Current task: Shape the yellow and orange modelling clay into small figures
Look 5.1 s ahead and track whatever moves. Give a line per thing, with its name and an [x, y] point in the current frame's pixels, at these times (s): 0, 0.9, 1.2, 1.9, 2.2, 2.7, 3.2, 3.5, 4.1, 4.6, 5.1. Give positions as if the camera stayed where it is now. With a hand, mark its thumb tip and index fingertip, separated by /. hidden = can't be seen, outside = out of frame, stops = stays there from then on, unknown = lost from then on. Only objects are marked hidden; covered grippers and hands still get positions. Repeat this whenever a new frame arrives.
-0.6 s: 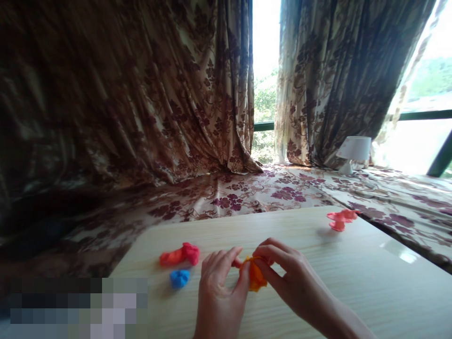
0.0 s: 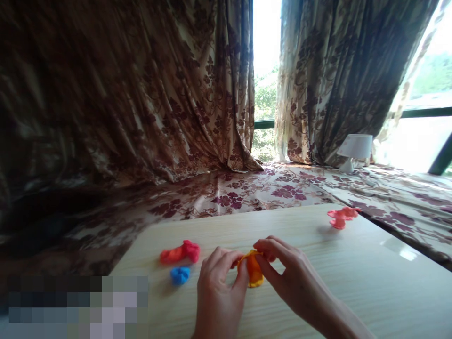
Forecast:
yellow clay hollow shell: [251, 266] [253, 268] [254, 269] [256, 268] [249, 263] [243, 252] [252, 255] [256, 270] [258, 278] [252, 268] [257, 265]
left hand: [241, 260]/[247, 260] [244, 264]/[250, 261] [244, 263]/[251, 257] [242, 258]/[247, 251] [240, 247]/[255, 256] [230, 242]/[239, 237] [250, 257]/[252, 243] [250, 258]/[252, 257] [254, 260]/[258, 263] [245, 253]/[251, 256] [247, 257]/[252, 258]
right hand: [259, 256]/[253, 256] [257, 260]/[247, 264] [257, 260]/[247, 265] [259, 259]/[250, 259] [264, 255]/[258, 254] [255, 249]/[255, 265] [261, 247]/[256, 256] [260, 253]/[258, 264] [259, 254]/[262, 268] [264, 242]/[252, 238] [265, 244]/[254, 236]

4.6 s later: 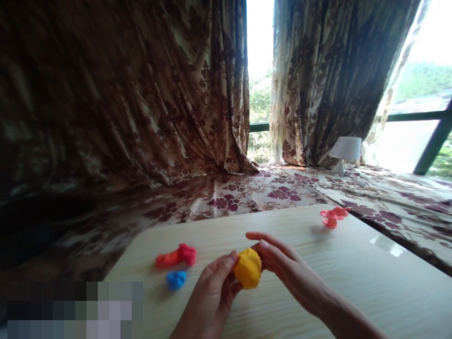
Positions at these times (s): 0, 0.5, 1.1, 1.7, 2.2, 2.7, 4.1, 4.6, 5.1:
yellow clay hollow shell: [248, 268] [253, 265] [246, 260] [248, 259] [250, 261] [251, 261] [247, 247] [229, 251] [247, 262]
left hand: [241, 253]/[247, 256] [242, 258]/[248, 258] [239, 256]/[243, 252] [238, 253]/[245, 249] [240, 255]/[247, 253] [244, 252]/[251, 250] [244, 254]/[239, 240] [225, 244]/[229, 243] [253, 257]/[249, 253]
right hand: [259, 242]/[248, 239] [260, 244]/[249, 237] [258, 244]/[248, 239] [254, 255]/[246, 237] [256, 249]/[246, 238] [257, 249]/[247, 236] [265, 236]/[257, 229] [263, 236]/[257, 234] [267, 234]/[260, 231]

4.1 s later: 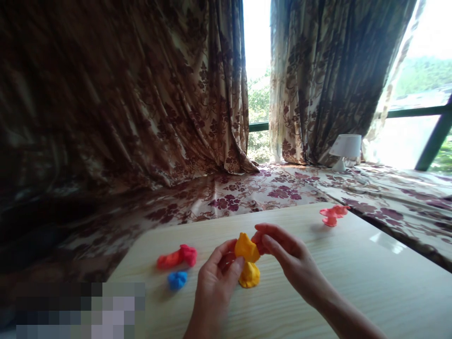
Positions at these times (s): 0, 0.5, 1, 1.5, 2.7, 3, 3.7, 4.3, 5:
yellow clay hollow shell: [246, 248] [228, 252] [247, 262] [248, 262] [207, 242] [210, 247] [243, 260] [241, 265] [240, 267]
yellow clay cone: [249, 275] [249, 275] [249, 275] [249, 275] [235, 253] [237, 274] [243, 276] stops
left hand: [243, 254]/[238, 241] [225, 244]/[228, 244] [252, 257]/[249, 253] [248, 254]/[244, 248] [199, 236]/[204, 237] [202, 239]/[211, 241] [248, 268]/[241, 245] [237, 270]/[240, 248] [235, 269]/[238, 250]
right hand: [263, 236]/[255, 230] [261, 236]/[256, 234] [266, 234]/[259, 232] [265, 235]/[258, 233] [245, 265]/[239, 267] [251, 283]/[252, 290] [253, 256]/[245, 250] [251, 267]/[240, 264] [250, 268]/[241, 265]

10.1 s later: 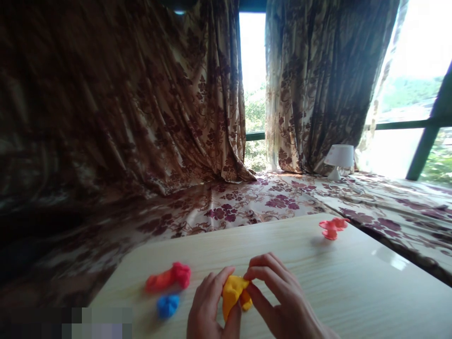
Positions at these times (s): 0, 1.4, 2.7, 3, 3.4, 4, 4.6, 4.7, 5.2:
yellow clay hollow shell: [234, 292] [235, 293] [234, 290] [234, 296] [232, 295] [234, 292] [248, 294] stops
left hand: [237, 293]/[232, 270] [238, 291]/[238, 275] [235, 291]/[236, 270] [238, 292]/[240, 281] [233, 292]/[234, 274] [236, 293]/[236, 269] [242, 294]/[241, 275] [242, 295]/[241, 278] [241, 294]/[242, 286]
right hand: [250, 286]/[246, 285] [250, 292]/[244, 291] [250, 288]/[242, 287] [251, 290]/[241, 290] [249, 292]/[242, 291] [249, 292]/[244, 293] [248, 287]/[243, 289] [249, 286]/[246, 290] [247, 285]/[247, 299]

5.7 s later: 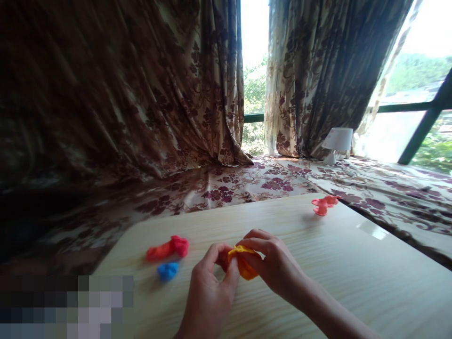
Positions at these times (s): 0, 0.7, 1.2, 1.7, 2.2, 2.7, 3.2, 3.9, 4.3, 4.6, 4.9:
yellow clay hollow shell: [243, 260] [240, 257] [241, 258] [239, 259] [238, 260] [237, 257] [232, 245] [249, 274] [240, 260] [242, 264] [240, 256]
left hand: [235, 258]/[236, 254] [231, 259]/[233, 255] [229, 261]/[231, 240] [230, 264]/[236, 244] [231, 261]/[237, 253] [231, 259]/[233, 250] [218, 239]/[229, 238] [245, 288]/[256, 274] [234, 259]/[241, 253] [242, 266]/[246, 257] [232, 255]/[239, 250]
right hand: [240, 253]/[235, 259] [247, 259]/[241, 262] [248, 262]/[246, 269] [249, 265]/[250, 277] [246, 258]/[247, 269] [249, 254]/[244, 255] [251, 252]/[241, 241] [253, 251]/[246, 263] [249, 251]/[243, 264] [248, 243]/[246, 261] [249, 244]/[246, 259]

